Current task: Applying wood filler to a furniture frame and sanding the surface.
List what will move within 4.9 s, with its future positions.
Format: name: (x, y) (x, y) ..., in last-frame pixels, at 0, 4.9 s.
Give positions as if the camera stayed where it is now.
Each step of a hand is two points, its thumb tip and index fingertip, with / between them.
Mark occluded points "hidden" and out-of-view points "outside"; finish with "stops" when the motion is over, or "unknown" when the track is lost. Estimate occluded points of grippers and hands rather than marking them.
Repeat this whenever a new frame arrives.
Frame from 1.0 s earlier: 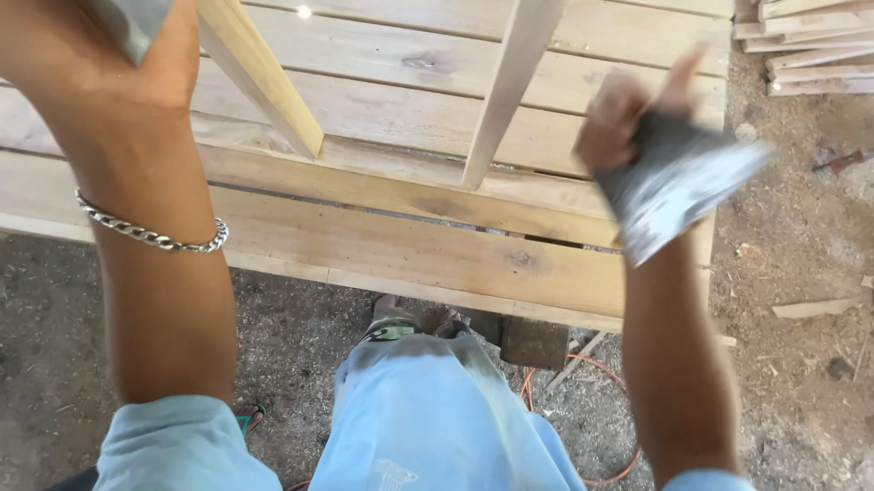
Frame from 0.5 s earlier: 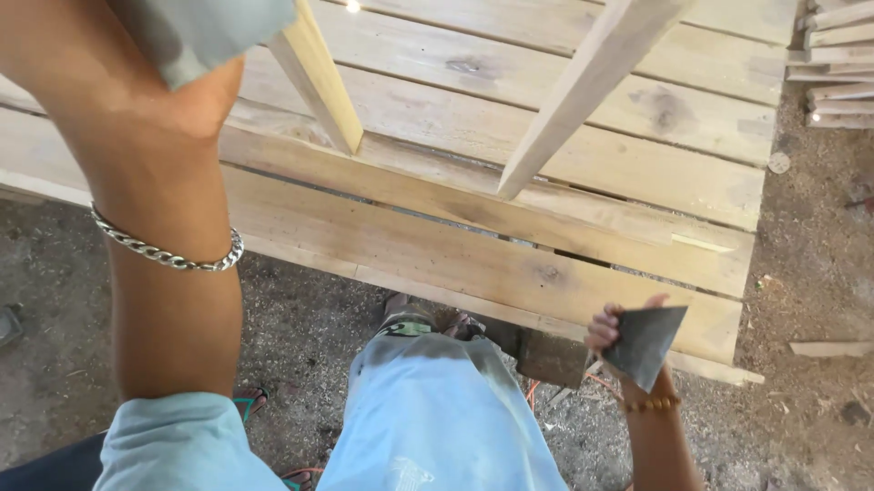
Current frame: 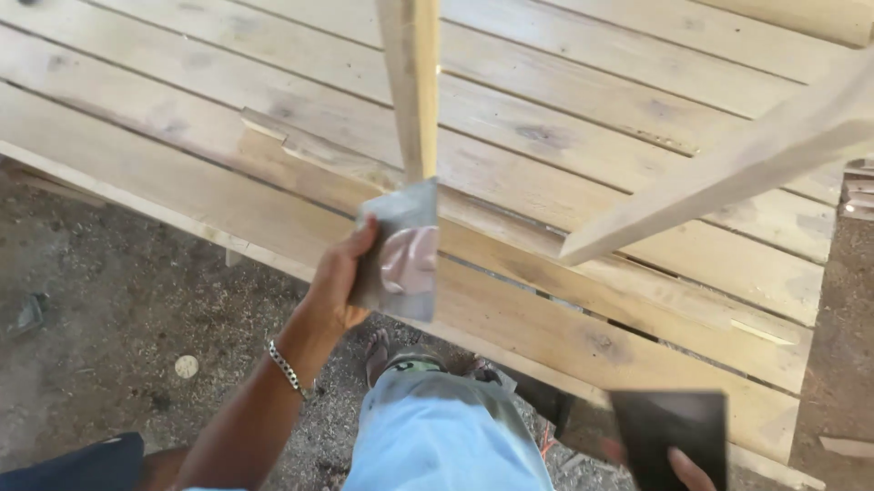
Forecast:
putty scraper with black grip: (672, 436) (359, 217)
right hand: (639, 486)/(643, 471) (356, 241)/(350, 207)

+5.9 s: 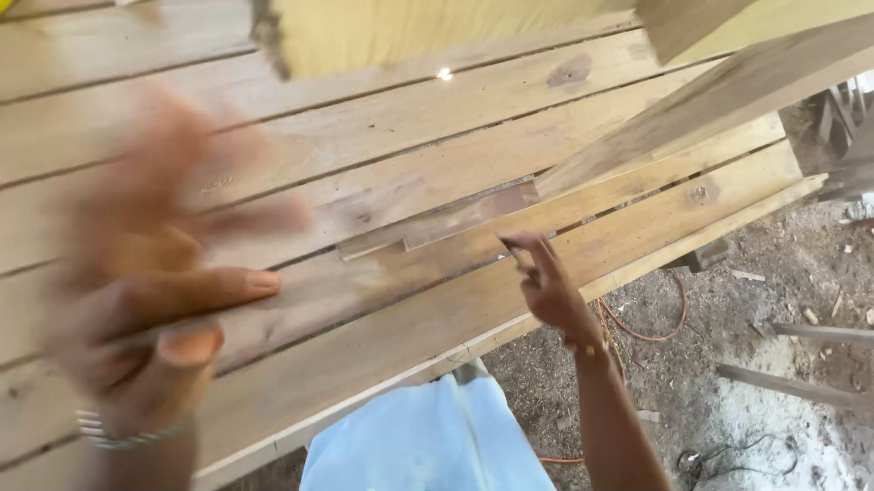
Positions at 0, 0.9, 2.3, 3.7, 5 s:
wide metal scraper with wood filler: (239, 303) (465, 275) (403, 249) (546, 232) outside
putty scraper with black grip: (515, 252) (526, 325) (525, 211) (674, 277) (662, 141)
left hand: (110, 166)/(151, 165) (467, 247)/(476, 255) (376, 236)/(402, 238) (523, 217)/(520, 219) outside
right hand: (528, 277)/(501, 248) (531, 365)/(501, 333) (532, 240)/(518, 208) (657, 307)/(686, 285) (667, 161)/(659, 130)

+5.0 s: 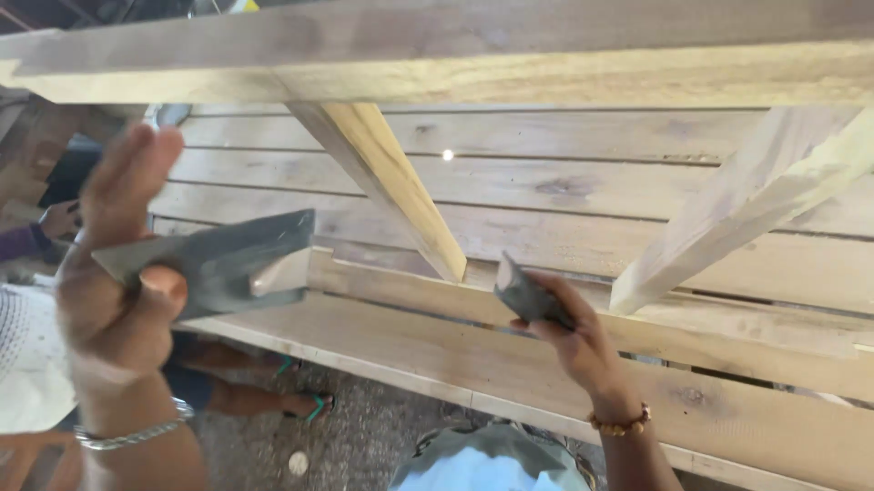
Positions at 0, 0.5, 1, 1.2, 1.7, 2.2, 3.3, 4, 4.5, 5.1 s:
wide metal scraper with wood filler: (225, 266) (289, 299) (322, 315) (330, 319) (453, 306) (632, 312) (626, 304) (665, 332) (647, 353) (643, 372)
putty scraper with black grip: (530, 293) (558, 308) (580, 349) (591, 366) (619, 367) (701, 406) (702, 247) (704, 266) (691, 320) (660, 268)
right hand: (534, 321)/(524, 277) (561, 336)/(555, 295) (585, 378)/(581, 334) (595, 393)/(593, 346) (615, 399)/(634, 349) (693, 443)/(709, 391) (697, 275)/(713, 225) (700, 312)/(725, 249) (698, 343)/(697, 282) (653, 303)/(674, 246)

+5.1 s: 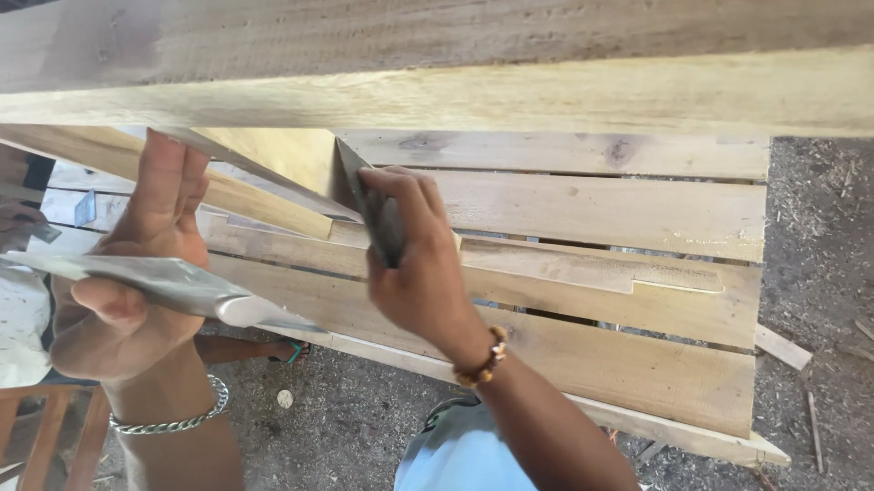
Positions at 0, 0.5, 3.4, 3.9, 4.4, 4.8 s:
wide metal scraper with wood filler: (164, 289) (182, 275) hidden (507, 337) (481, 318) (417, 276)
putty scraper with black grip: (369, 202) (495, 228) (497, 289) (543, 371) (514, 342) (569, 265)
left hand: (112, 304)/(146, 306) (117, 272)/(153, 201) (225, 231)/(255, 206) (469, 316)/(499, 312) (469, 282)/(488, 287) (393, 251)/(422, 257)
right hand: (385, 237)/(361, 178) (490, 261)/(475, 221) (505, 295)/(487, 262) (566, 411)/(544, 368) (534, 379)/(489, 337) (563, 291)/(551, 263)

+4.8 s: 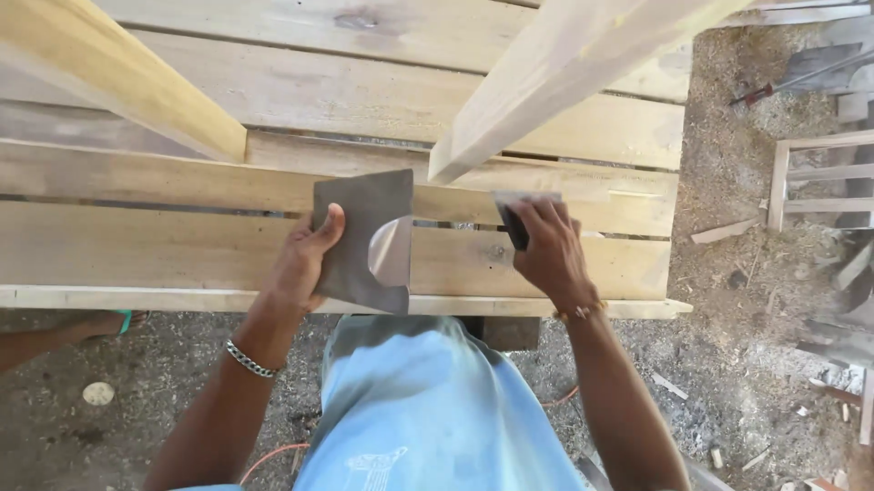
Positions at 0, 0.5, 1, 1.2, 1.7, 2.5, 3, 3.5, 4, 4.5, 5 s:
wide metal scraper with wood filler: (365, 241) (421, 254) (456, 252) (458, 251) (469, 243) (461, 263) (481, 252) (484, 264) (367, 307) (451, 315) (567, 321)
putty scraper with black grip: (522, 215) (516, 206) (609, 201) (612, 196) (647, 199) (664, 212) (666, 216) (555, 284) (603, 256) (694, 203) (689, 308)
left hand: (333, 211)/(361, 215) (395, 225)/(416, 234) (442, 232)/(437, 257) (445, 230)/(438, 255) (457, 225)/(450, 248) (447, 240)/(442, 262) (461, 223)/(486, 228) (448, 227)/(476, 226) (338, 274)/(373, 275) (422, 286)/(447, 286) (540, 301)/(570, 297)
right hand: (514, 241)/(504, 214) (536, 227)/(520, 199) (617, 220)/(608, 191) (616, 219)/(609, 185) (656, 221)/(645, 193) (670, 225)/(663, 198) (677, 233)/(664, 207) (557, 296)/(542, 274) (612, 270)/(607, 241) (704, 217)/(688, 199) (679, 317)/(679, 298)

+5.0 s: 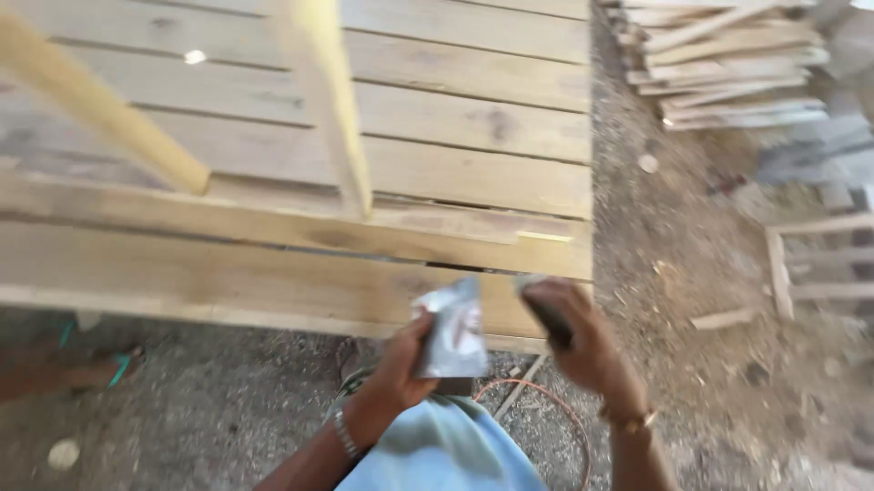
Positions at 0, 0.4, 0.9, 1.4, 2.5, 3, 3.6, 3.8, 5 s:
wide metal scraper with wood filler: (451, 330) (409, 342) (229, 309) (216, 323) (261, 304) (262, 267) (84, 244) (62, 272) (39, 297)
putty scraper with black grip: (544, 308) (508, 342) (416, 317) (396, 286) (364, 275) (331, 265) (250, 185) (262, 121) hidden
left hand: (424, 308)/(456, 308) (381, 305)/(416, 308) (192, 291)/(235, 283) (175, 303)/(216, 298) (223, 286)/(263, 284) (227, 237)/(266, 237) (37, 227)/(83, 218) (9, 256)/(59, 252) outside/(43, 286)
right hand: (543, 321)/(527, 295) (515, 376)/(488, 338) (418, 334)/(399, 310) (416, 304)/(399, 276) (378, 310)/(355, 275) (350, 305)/(302, 262) (270, 212)/(235, 180) (279, 144)/(260, 110) (284, 131)/(293, 101)

